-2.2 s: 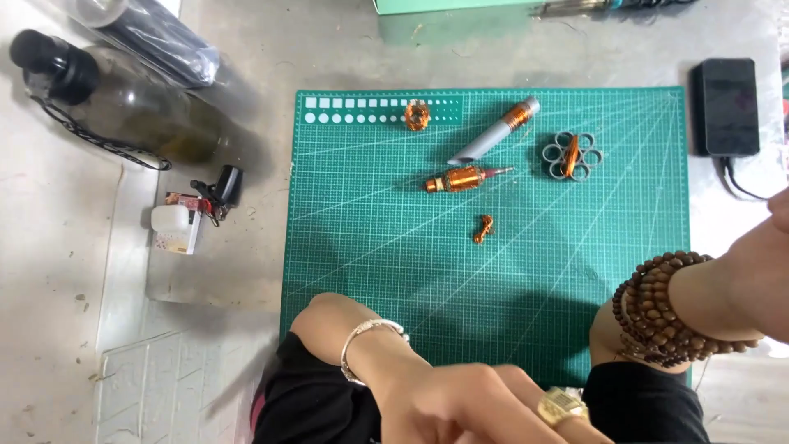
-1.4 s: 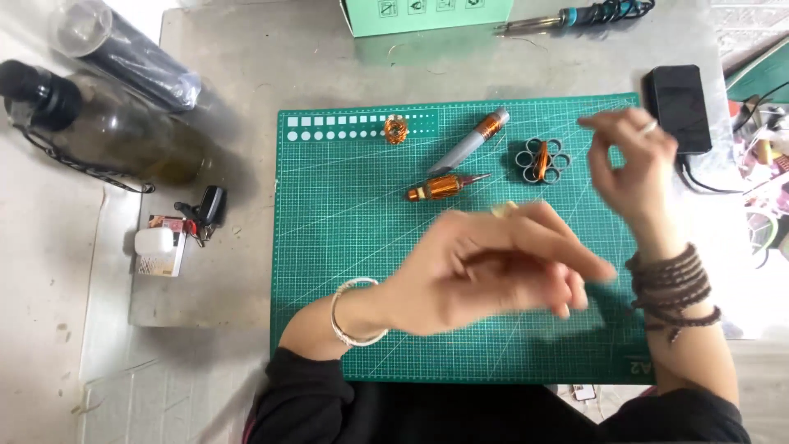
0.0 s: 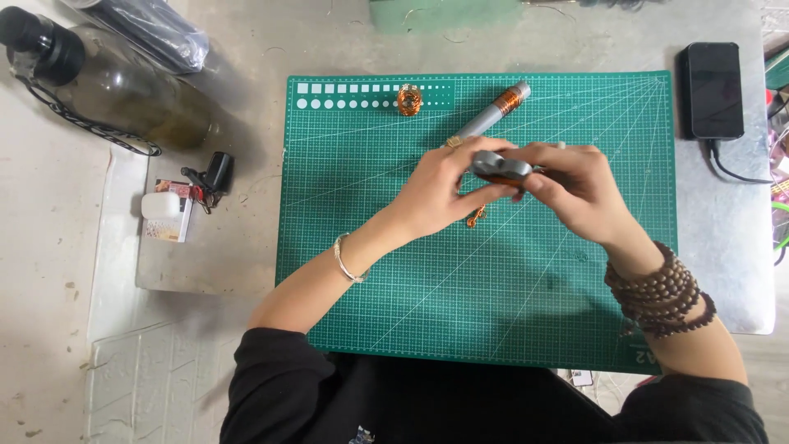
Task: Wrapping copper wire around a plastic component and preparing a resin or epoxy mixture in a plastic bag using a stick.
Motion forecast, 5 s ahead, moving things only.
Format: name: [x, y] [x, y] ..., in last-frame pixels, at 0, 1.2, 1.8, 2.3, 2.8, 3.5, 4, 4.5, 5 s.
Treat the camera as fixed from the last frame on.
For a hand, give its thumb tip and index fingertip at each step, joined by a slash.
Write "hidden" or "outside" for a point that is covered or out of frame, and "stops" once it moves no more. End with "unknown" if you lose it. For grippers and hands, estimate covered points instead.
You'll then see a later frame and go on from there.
gray plastic ring cluster wound with copper wire: [502, 169] [431, 40] [439, 31] [424, 32] [427, 93] [431, 129] [430, 84] [441, 51] [431, 121]
left hand: [511, 196]/[512, 138] [449, 61]/[420, 76] [436, 27]/[438, 7] [401, 16]/[417, 19] [417, 93]/[445, 60] [442, 143]/[456, 107] [439, 85]/[429, 67] [428, 43]/[415, 28] [421, 100]/[419, 107]
right hand: [528, 172]/[503, 163] [515, 74]/[505, 92] [465, 102]/[468, 135] [456, 121]/[452, 142] [453, 134]/[469, 158] [491, 102]/[491, 126] [512, 88]/[509, 115] [465, 127]/[457, 150] [453, 151]/[450, 157]

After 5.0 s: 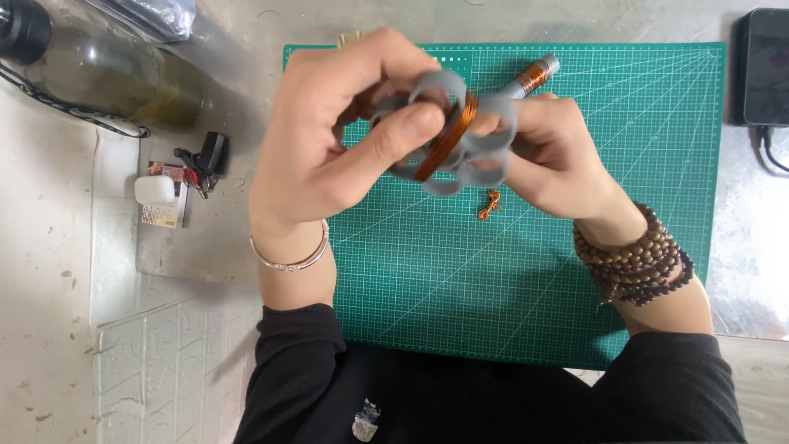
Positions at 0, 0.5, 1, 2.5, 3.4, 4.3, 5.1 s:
gray plastic ring cluster wound with copper wire: [448, 133] [423, 139] [442, 83] [462, 52] [479, 65] [470, 112] [331, 95]
copper-wound motor armature: [462, 159] [467, 161] [469, 181] [489, 241] [481, 201] [486, 212] [481, 257]
left hand: [436, 110]/[432, 112] [449, 139]/[423, 138] [461, 86]/[427, 85] [463, 64]/[430, 12] [509, 84]/[446, 72] [504, 140]/[429, 125] [378, 107]/[239, 184]
right hand: [472, 155]/[468, 159] [476, 114]/[471, 126] [510, 80]/[497, 100] [476, 117]/[474, 138] [497, 117]/[504, 123] [491, 131]/[488, 144] [480, 108]/[489, 108]

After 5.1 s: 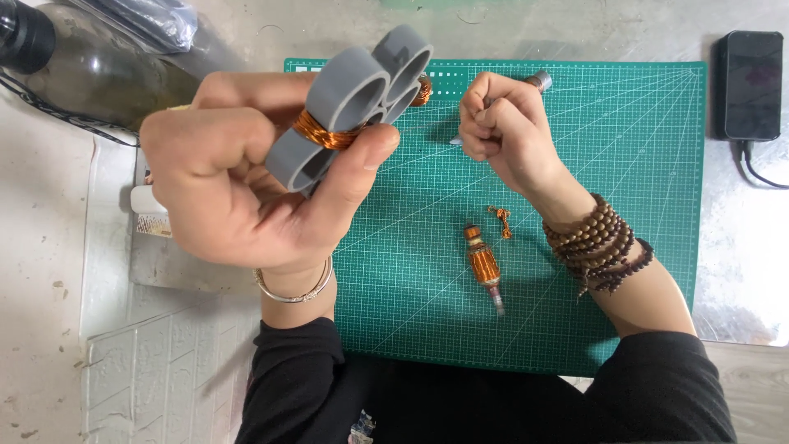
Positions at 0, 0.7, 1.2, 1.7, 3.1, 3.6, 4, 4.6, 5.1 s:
gray plastic ring cluster wound with copper wire: [348, 109] [234, 118] [198, 125] [187, 123] [412, 123] [468, 116] [485, 134] [471, 185] [451, 139]
copper-wound motor armature: [483, 264] [418, 249] [373, 211] [412, 213] stops
left hand: [391, 120]/[257, 192] [250, 130]/[160, 162] [196, 142]/[166, 162] [157, 161]/[171, 166] [439, 145]/[374, 117] [499, 142]/[440, 117] [507, 168]/[460, 125] [498, 201]/[480, 180] [473, 144]/[454, 134]
right hand: [478, 121]/[488, 122] [504, 97]/[510, 101] [536, 102]/[535, 102] [555, 111]/[544, 111] [514, 90]/[489, 70] [472, 173]/[441, 162] [470, 190]/[446, 201] [499, 145]/[494, 160] [538, 149]/[526, 159]

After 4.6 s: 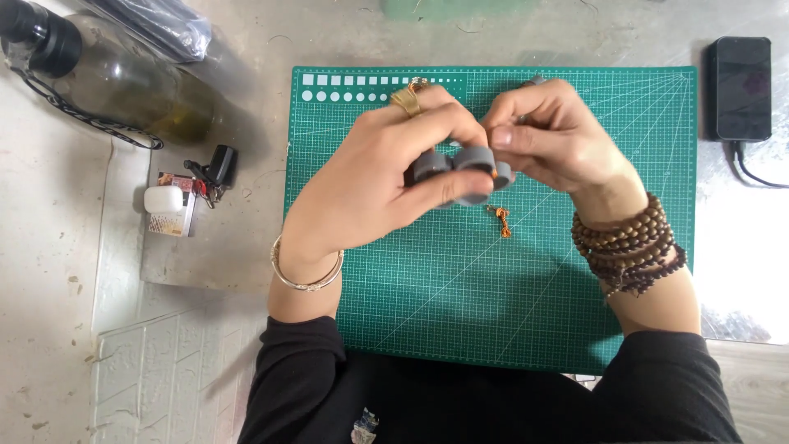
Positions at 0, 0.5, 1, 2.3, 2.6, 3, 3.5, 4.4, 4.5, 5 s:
gray plastic ring cluster wound with copper wire: [466, 170] [448, 131] [468, 91] [484, 78] [488, 71] [476, 155] [433, 147] [462, 80] [465, 77] [468, 86]
copper-wound motor armature: [412, 197] [412, 197] [412, 197] [412, 197] [412, 197] [412, 197] [414, 187] [448, 167] [446, 160] [450, 158]
gray plastic tube with copper coil: [488, 119] [488, 119] [488, 119] [488, 119] [488, 119] [488, 119] [488, 119] [494, 99] [495, 97] [498, 87]
left hand: [490, 184]/[474, 166] [468, 136]/[450, 126] [477, 106]/[438, 104] [494, 79]/[459, 82] [489, 68]/[459, 70] [494, 143]/[473, 138] [435, 156]/[432, 150] [462, 71]/[438, 90] [465, 65]/[444, 84] [468, 60]/[451, 82]
right hand: [494, 138]/[490, 153] [528, 139]/[518, 150] [467, 176]/[459, 194] [493, 138]/[482, 153] [472, 149]/[453, 162] [468, 168]/[459, 168] [453, 146]/[445, 155] [466, 103]/[457, 103] [466, 105]/[453, 106] [462, 124]/[448, 125]

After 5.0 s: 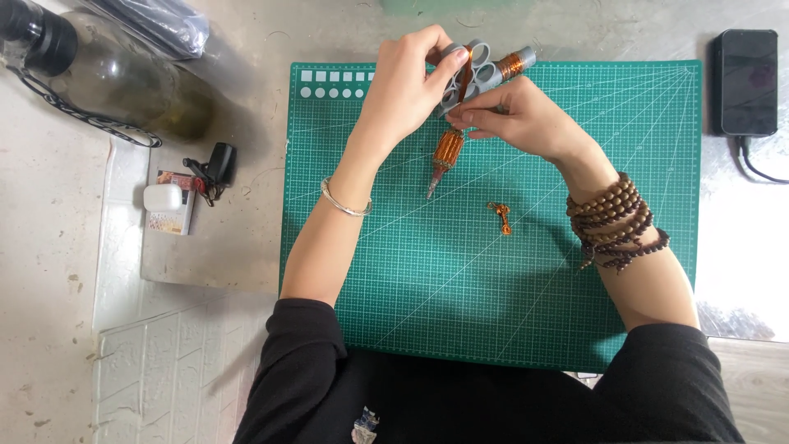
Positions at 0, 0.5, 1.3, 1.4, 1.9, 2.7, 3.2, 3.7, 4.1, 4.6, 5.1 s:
gray plastic ring cluster wound with copper wire: [466, 76] [467, 83] [475, 102] [475, 103] [478, 117] [475, 141] [475, 154] [464, 143] [452, 133] stops
gray plastic tube with copper coil: [496, 76] [498, 73] hidden hidden hidden [487, 89] [480, 93] [464, 99] [471, 97] [483, 94] [486, 94]
left hand: [466, 50]/[448, 73] [471, 57]/[451, 79] [474, 76]/[467, 75] [476, 80]/[471, 77] [476, 165]/[470, 79] [465, 159]/[468, 127] [467, 162]/[473, 141] [463, 154]/[462, 134] [463, 145]/[456, 129] [462, 144]/[451, 122] [466, 148]/[451, 131]
right hand: [461, 116]/[446, 118] [481, 114]/[496, 123] [479, 90]/[475, 85] [479, 89]/[475, 86] [476, 96]/[466, 92] [468, 115]/[464, 130] [469, 123]/[463, 133] [470, 123]/[464, 129] [473, 110]/[468, 129] [468, 122]/[464, 134] [473, 118]/[480, 140]

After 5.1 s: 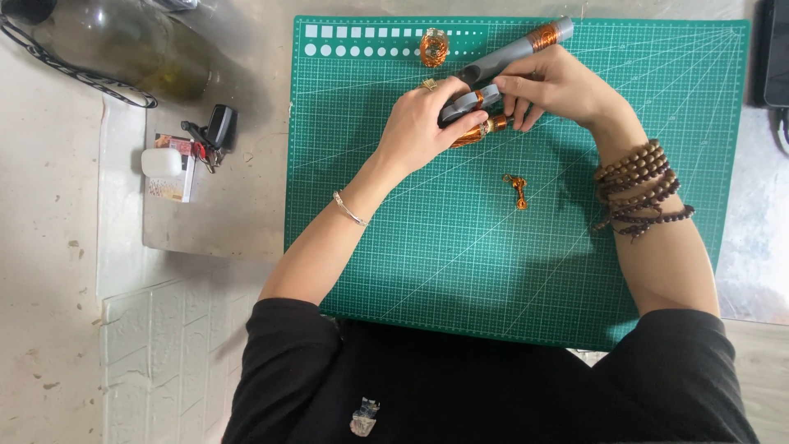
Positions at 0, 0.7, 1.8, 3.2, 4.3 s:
right hand: [493, 83]/[499, 108] [494, 79]/[501, 98] [516, 92]/[508, 95] [516, 92]/[508, 95] [508, 92]/[507, 99]

